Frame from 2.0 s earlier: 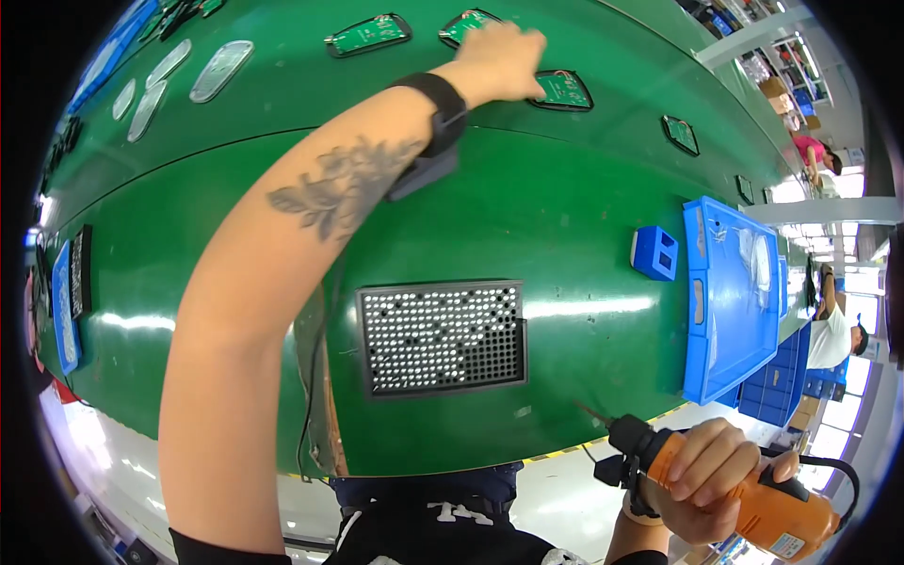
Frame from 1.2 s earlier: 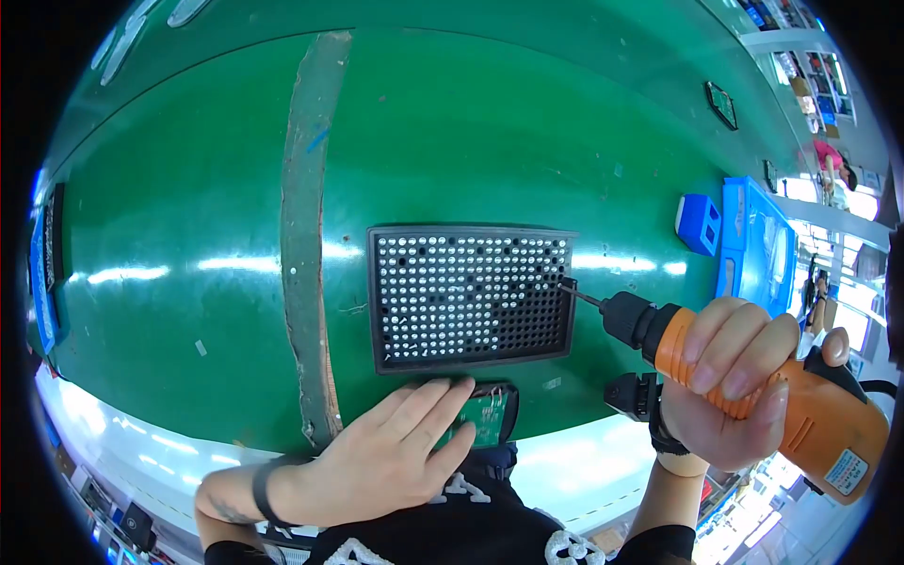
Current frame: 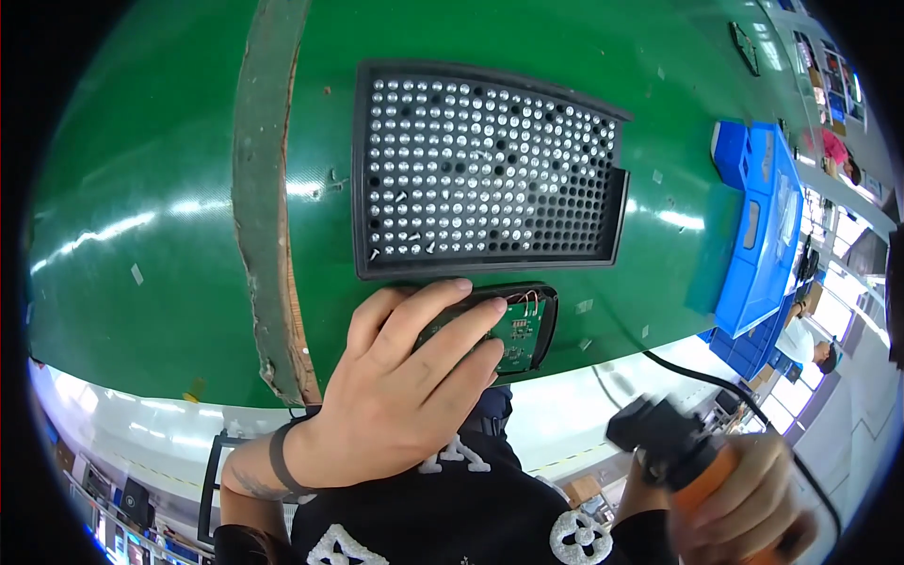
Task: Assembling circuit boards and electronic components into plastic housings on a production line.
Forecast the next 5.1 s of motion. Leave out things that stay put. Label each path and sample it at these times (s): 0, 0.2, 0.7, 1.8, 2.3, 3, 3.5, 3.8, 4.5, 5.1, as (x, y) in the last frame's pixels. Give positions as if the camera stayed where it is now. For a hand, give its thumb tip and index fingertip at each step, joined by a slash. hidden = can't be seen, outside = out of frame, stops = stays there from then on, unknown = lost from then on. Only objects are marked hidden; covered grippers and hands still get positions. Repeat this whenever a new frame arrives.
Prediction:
orange electric screwdriver: (713, 487) (629, 509) (620, 498) (624, 498) (623, 500) (618, 482) (734, 406) (735, 401) (611, 505) (625, 505)
right hand: (727, 564)/(765, 539) outside outside outside outside outside (793, 523)/(820, 491) (690, 475)/(746, 485) unknown

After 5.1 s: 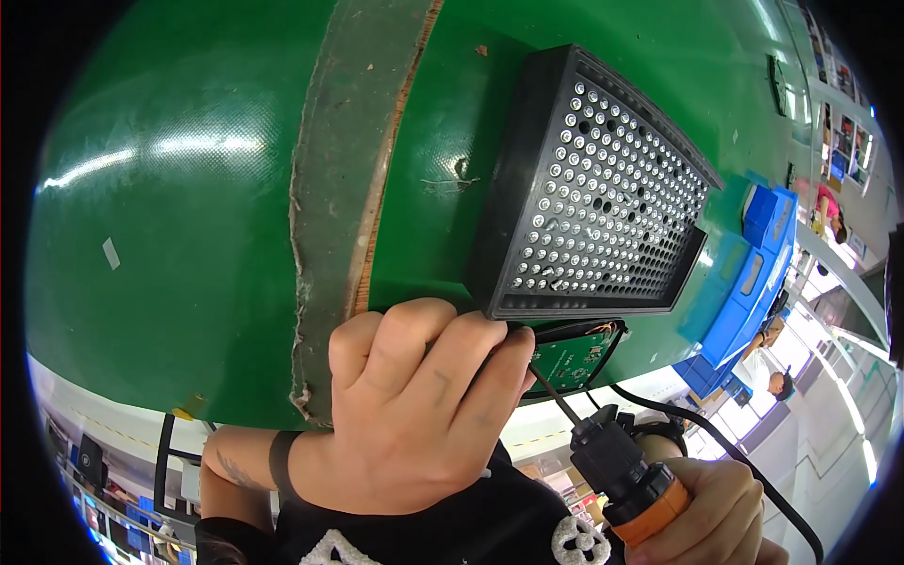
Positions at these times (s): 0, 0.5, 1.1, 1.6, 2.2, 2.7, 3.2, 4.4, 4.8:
orange electric screwdriver: (661, 520) (665, 515) outside (747, 238) (750, 271) stops
green circuit board in black housing: (557, 360) (563, 366) (569, 373) (526, 313) (473, 250) (451, 264) hidden (395, 279) (520, 335)
clear plastic cover: hidden hidden hidden hidden (794, 519) (806, 518) (806, 518) (819, 350) (808, 390)
right hand: outside outside outside (728, 269)/(758, 218) (707, 303)/(726, 287) (702, 288)/(709, 282) (729, 239)/(733, 236) (732, 241)/(756, 228) (770, 300)/(777, 291)

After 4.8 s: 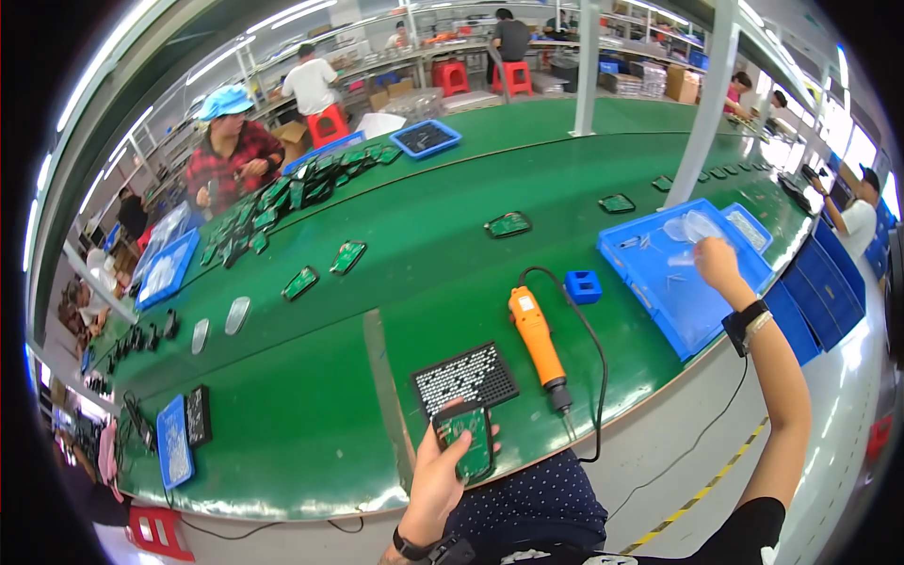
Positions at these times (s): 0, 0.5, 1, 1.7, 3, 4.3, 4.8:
green circuit board in black housing: (465, 442) (495, 401) (513, 427) (509, 441) (363, 253) stops
green circuit board in black housing: (347, 256) (347, 256) (347, 256) (347, 256) (363, 249) (505, 358) (312, 268)
clear plastic cover: (685, 258) (522, 408) (501, 435) (509, 441) (363, 253) stops
clear plastic cover: hidden hidden hidden hidden (602, 211) (505, 357) (312, 268)
left hand: (468, 431)/(462, 402) (465, 390)/(466, 351) (519, 446)/(498, 379) (509, 460)/(497, 425) (370, 255)/(363, 233) (500, 372)/(494, 325) (299, 287)/(289, 284)
right hand: (700, 257)/(696, 245) (576, 381)/(583, 309) (534, 436)/(516, 379) (518, 422)/(515, 402) (631, 228)/(626, 216) (526, 327)/(520, 320) (650, 245)/(655, 239)

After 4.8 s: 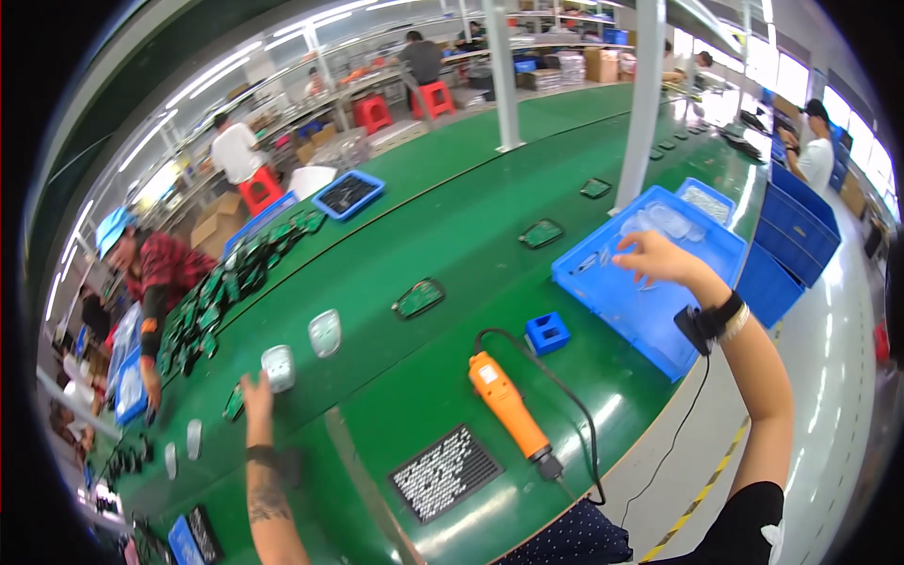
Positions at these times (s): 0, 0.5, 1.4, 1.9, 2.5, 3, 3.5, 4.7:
orange electric screwdriver: (508, 407) (508, 407) (508, 407) (508, 407) (508, 407) (529, 404) (535, 394) (517, 390)
green circuit board in black housing: (234, 401) (261, 390) (511, 471) (498, 531) (514, 528) (443, 459) (257, 385) hidden
green circuit board in black housing: (418, 298) (418, 298) (418, 298) (418, 298) (418, 298) (418, 298) (418, 298) (496, 509)
clear plastic cover: hidden (665, 233) (556, 491) (507, 490) (521, 498) (445, 450) (257, 385) hidden
left hand: (288, 371)/(277, 367) (256, 397)/(245, 392) (478, 394)/(521, 387) (454, 434)/(518, 416) (526, 498)/(519, 455) (437, 459)/(433, 442) (333, 353)/(310, 334) (506, 538)/(505, 520)
right hand: (638, 265)/(642, 254) (661, 254)/(666, 235) (567, 476)/(542, 461) (525, 522)/(483, 475) (526, 511)/(499, 446) (552, 448)/(553, 414) (543, 430)/(553, 373) (491, 373)/(514, 388)

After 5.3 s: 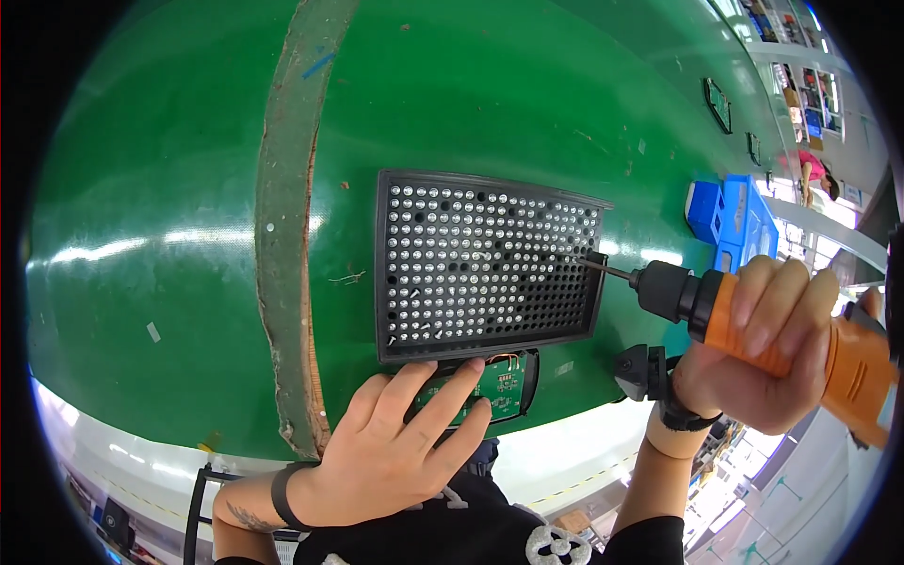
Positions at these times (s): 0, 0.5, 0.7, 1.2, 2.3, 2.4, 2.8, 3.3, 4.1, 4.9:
orange electric screwdriver: (777, 339) (793, 333) (805, 345) (695, 548) (612, 524) (615, 527) (613, 526) (607, 520) (712, 441) (586, 544)
green circuit board in black housing: (483, 390) (478, 391) (487, 390) (481, 392) hidden hidden hidden (469, 383) (460, 394) (463, 391)
left hand: (449, 431)/(465, 409) (457, 423)/(466, 402) (468, 420)/(478, 405) (459, 422)/(471, 405) unknown

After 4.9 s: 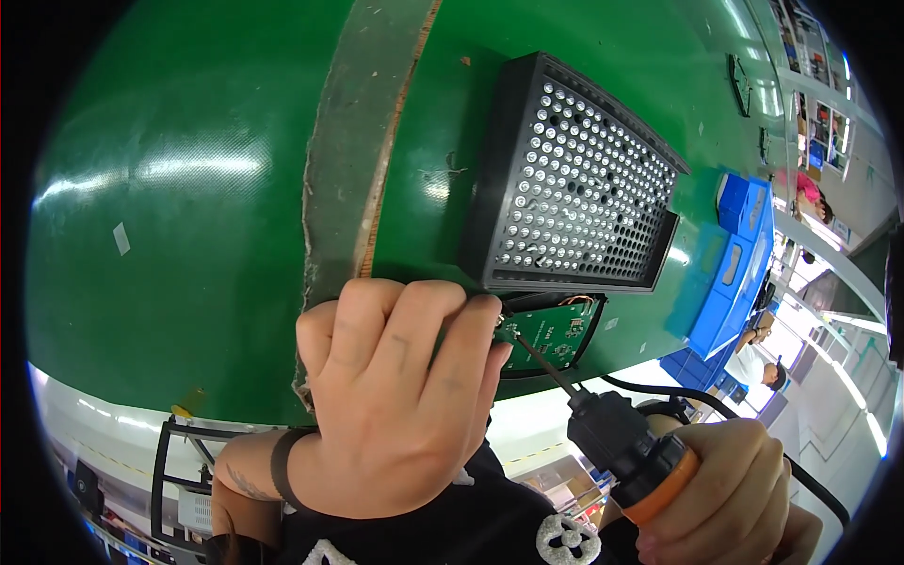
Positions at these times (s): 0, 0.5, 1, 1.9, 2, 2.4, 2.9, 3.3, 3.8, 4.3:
orange electric screwdriver: (678, 497) (676, 490) (696, 518) (733, 284) (733, 284) (733, 284) (733, 284) (733, 284) (733, 284) (681, 228)
green circuit board in black housing: (537, 336) (536, 339) (542, 345) (485, 313) (483, 293) (590, 359) (675, 461) (663, 479) (643, 425) hidden
clear plastic cover: hidden hidden hidden (781, 308) (781, 308) (788, 269) (698, 507) (704, 523) (687, 471) hidden
left hand: (477, 356)/(486, 306) (484, 358)/(490, 308) (482, 359)/(496, 319) (481, 333)/(495, 267) (478, 320)/(491, 253) (637, 362)/(630, 251) (692, 493)/(718, 361) (610, 488)/(673, 402) (588, 445)/(591, 407) unknown

